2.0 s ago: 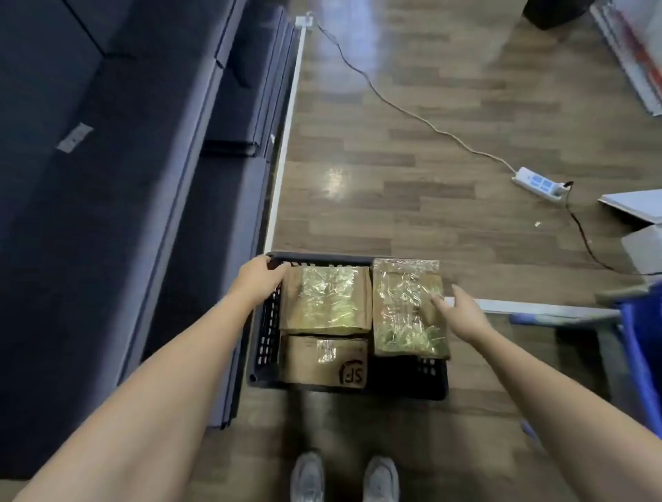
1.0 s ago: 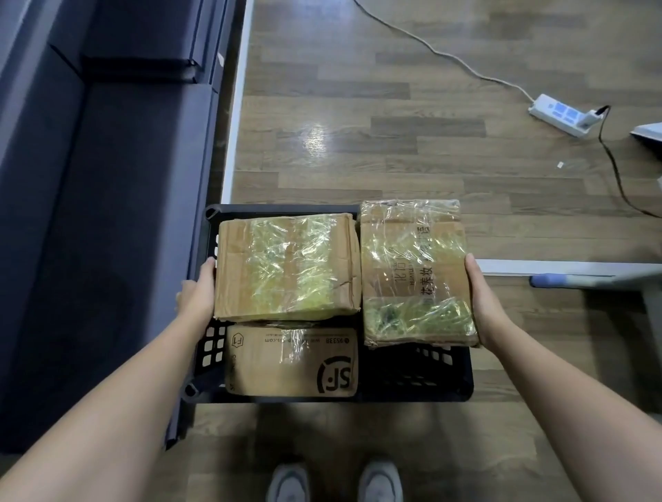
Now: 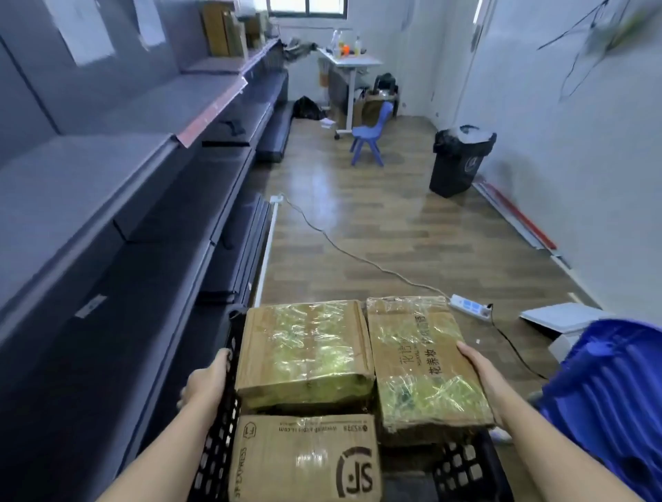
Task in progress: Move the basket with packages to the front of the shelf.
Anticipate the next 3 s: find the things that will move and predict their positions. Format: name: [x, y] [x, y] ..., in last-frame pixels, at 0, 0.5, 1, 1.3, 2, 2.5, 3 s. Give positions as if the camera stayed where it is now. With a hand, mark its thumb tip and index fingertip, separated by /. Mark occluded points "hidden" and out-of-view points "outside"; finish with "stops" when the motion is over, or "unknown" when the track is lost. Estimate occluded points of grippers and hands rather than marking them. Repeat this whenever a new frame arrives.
black plastic basket: [350, 424] [420, 286] [427, 191] [380, 158] [355, 77] [344, 61] [332, 54]
long yellow-taped box with black characters: [426, 367] [585, 168] [566, 80] [459, 97] [398, 33] [376, 29] [359, 32]
small plain brown box: hidden hidden hidden [450, 184] [390, 80] [372, 62] hidden
wide yellow-taped box with white label: [305, 350] [324, 118] [346, 32] [325, 68] [329, 14] [325, 18] [320, 18]
left hand: [225, 348]/[217, 381] [143, 137]/[164, 194] [199, 15]/[204, 95] [246, 67]/[239, 105] [292, 7]/[287, 37] [299, 12]/[295, 31] [300, 8]/[294, 28]
right hand: [450, 345]/[442, 365] [626, 131]/[591, 165] [595, 59]/[572, 88] [492, 78]/[479, 96] [418, 21]/[413, 37] [389, 23]/[388, 39] [373, 30]/[370, 41]

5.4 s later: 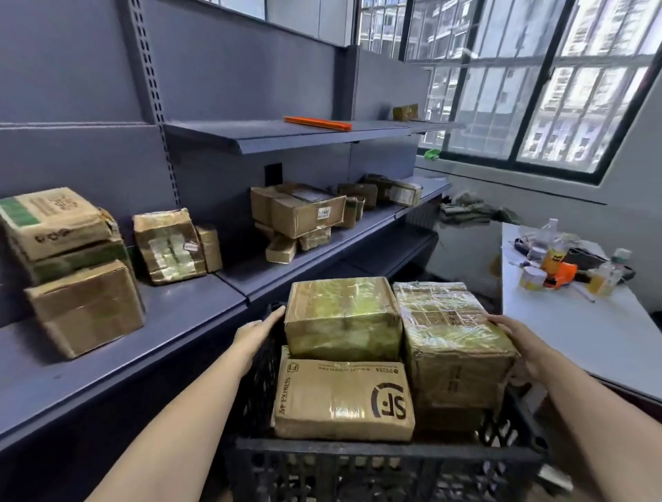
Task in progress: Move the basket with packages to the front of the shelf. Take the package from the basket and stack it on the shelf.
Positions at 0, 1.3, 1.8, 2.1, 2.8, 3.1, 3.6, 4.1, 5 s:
black plastic basket: [383, 409] [383, 333] [372, 354] [366, 365] [348, 414] [345, 439] [349, 457] [348, 460] [358, 466]
long yellow-taped box with black characters: [453, 340] [392, 283] [373, 299] [371, 309] [357, 362] [353, 388] [353, 405] [354, 408] [358, 413]
small plain brown box: [449, 420] hidden [377, 378] [379, 389] [368, 427] [365, 444] [362, 451] [361, 456] [330, 420]
wide yellow-taped box with white label: [342, 317] [330, 300] [311, 329] [313, 343] [310, 399] [310, 428] [311, 443] stops
left hand: [283, 307]/[277, 325] [301, 303]/[281, 333] [274, 344]/[268, 373] [275, 360]/[271, 385] [282, 420]/[278, 436] [287, 451]/[275, 469] [291, 468]/[277, 484] [292, 477]/[279, 491] [333, 445]/[317, 447]
right hand: [483, 317]/[473, 332] [399, 264]/[393, 276] [377, 276]/[372, 290] [375, 291]/[371, 305] [363, 348]/[362, 359] [359, 373]/[357, 384] [358, 388]/[356, 397] [359, 391]/[357, 401] [366, 398]/[360, 387]

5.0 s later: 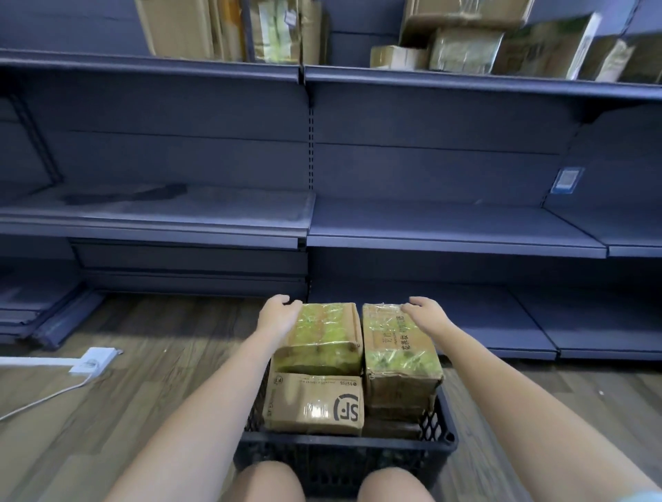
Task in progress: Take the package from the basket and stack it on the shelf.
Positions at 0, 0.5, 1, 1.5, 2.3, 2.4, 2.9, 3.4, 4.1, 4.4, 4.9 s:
long yellow-taped box with black characters: [399, 354] [399, 354] [398, 347] [420, 258] [383, 207] [383, 205] [383, 213] stops
small plain brown box: [393, 426] [393, 426] [393, 426] [393, 426] [393, 426] [393, 426] [393, 426] [391, 361] [374, 373] [383, 358] [409, 275]
left hand: [298, 301]/[288, 295] [343, 340]/[348, 349] [392, 363]/[370, 355] [404, 270]/[380, 253] [367, 205]/[351, 199] [367, 205]/[356, 211] [394, 298]/[384, 293] [388, 372]/[376, 366] [369, 380]/[351, 371] [384, 365]/[363, 353] [413, 285]/[396, 269]
right hand: [400, 306]/[409, 298] [402, 332]/[412, 328] [418, 365]/[420, 344] [442, 273]/[452, 254] [400, 204]/[409, 215] [402, 203]/[411, 217] [405, 305]/[415, 297] [398, 371]/[409, 368] [392, 380]/[398, 361] [402, 365]/[398, 353] [441, 280]/[445, 273]

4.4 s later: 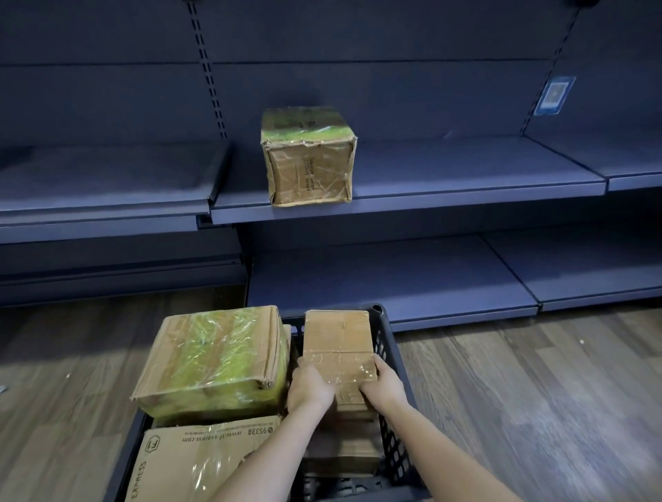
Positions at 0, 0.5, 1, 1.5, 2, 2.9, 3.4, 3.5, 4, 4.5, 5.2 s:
small plain brown box: [339, 359] [359, 253] [330, 111] [316, 106] [310, 104] stops
brown box with red-marked white label: [345, 445] [345, 445] [345, 445] [345, 445] [345, 445] [337, 401] [341, 404] [340, 404] [353, 391] [358, 402] [361, 374]
left hand: [337, 379]/[310, 364] [358, 289]/[330, 260] [325, 112]/[294, 75] [285, 76]/[248, 53] [280, 120]/[250, 89] [317, 403]/[301, 404] [341, 439]/[305, 418] [345, 436]/[308, 413] [352, 392]/[317, 346] [303, 307]/[292, 276] [318, 294]/[266, 169]
right hand: [360, 377]/[356, 357] [402, 273]/[408, 256] [357, 85]/[372, 80] [333, 89]/[351, 64] [349, 155]/[369, 114] [358, 444]/[374, 421] [359, 446]/[366, 431] [363, 444]/[357, 431] [379, 380]/[385, 374] [393, 317]/[412, 258] [431, 211]/[430, 243]

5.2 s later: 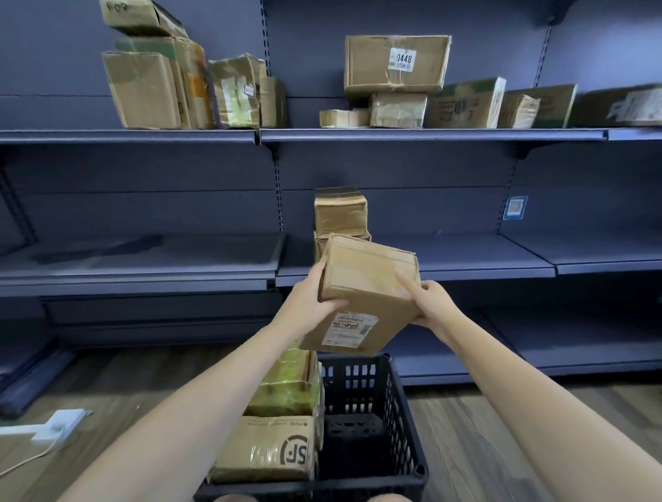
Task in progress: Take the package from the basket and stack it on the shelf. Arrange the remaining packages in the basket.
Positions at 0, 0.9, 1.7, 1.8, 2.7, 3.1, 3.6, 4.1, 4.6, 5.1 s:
brown box with red-marked white label: [362, 296] [373, 325] [363, 407] [360, 409] [359, 427] [358, 416] [359, 436] stops
wide yellow-taped box with white label: [283, 383] [283, 383] [283, 383] [283, 383] [283, 383] [283, 383] [283, 383] [278, 372] [325, 317] [357, 306]
left hand: [350, 299]/[331, 254] [336, 323]/[325, 303] [349, 420]/[343, 402] [352, 430]/[344, 411] [351, 451]/[341, 426] [352, 412]/[350, 403] [285, 355]/[281, 342] [248, 363]/[238, 364] [296, 306]/[273, 296] [325, 292]/[301, 283]
right hand: [394, 271]/[399, 286] [402, 330]/[405, 308] [380, 430]/[385, 412] [372, 441]/[377, 418] [375, 459]/[367, 431] [369, 418]/[368, 404] [323, 364]/[329, 356] [310, 369]/[310, 374] [351, 332]/[365, 294] [393, 292]/[402, 300]

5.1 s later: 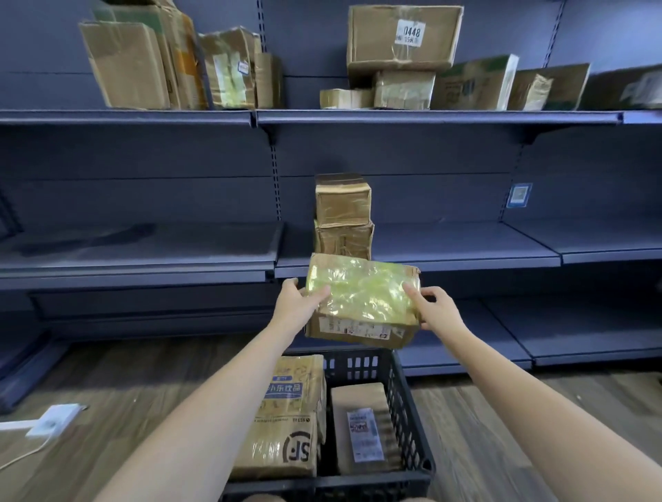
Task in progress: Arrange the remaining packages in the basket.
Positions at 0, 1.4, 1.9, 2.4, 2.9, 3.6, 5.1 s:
wide yellow-taped box with white label: [363, 300] [360, 335] [357, 333] [367, 340] [363, 369] [375, 372] [358, 383]
left hand: [330, 286]/[303, 276] [308, 294]/[315, 298] [337, 309]/[291, 285] [372, 358]/[349, 350] [351, 366]/[337, 354] [338, 356]/[332, 360] [329, 400]/[333, 392]
right hand: [402, 285]/[411, 293] [386, 336]/[390, 297] [386, 338]/[385, 338] [396, 338]/[389, 342] [390, 371]/[387, 368] [399, 351]/[406, 348] [363, 400]/[373, 378]

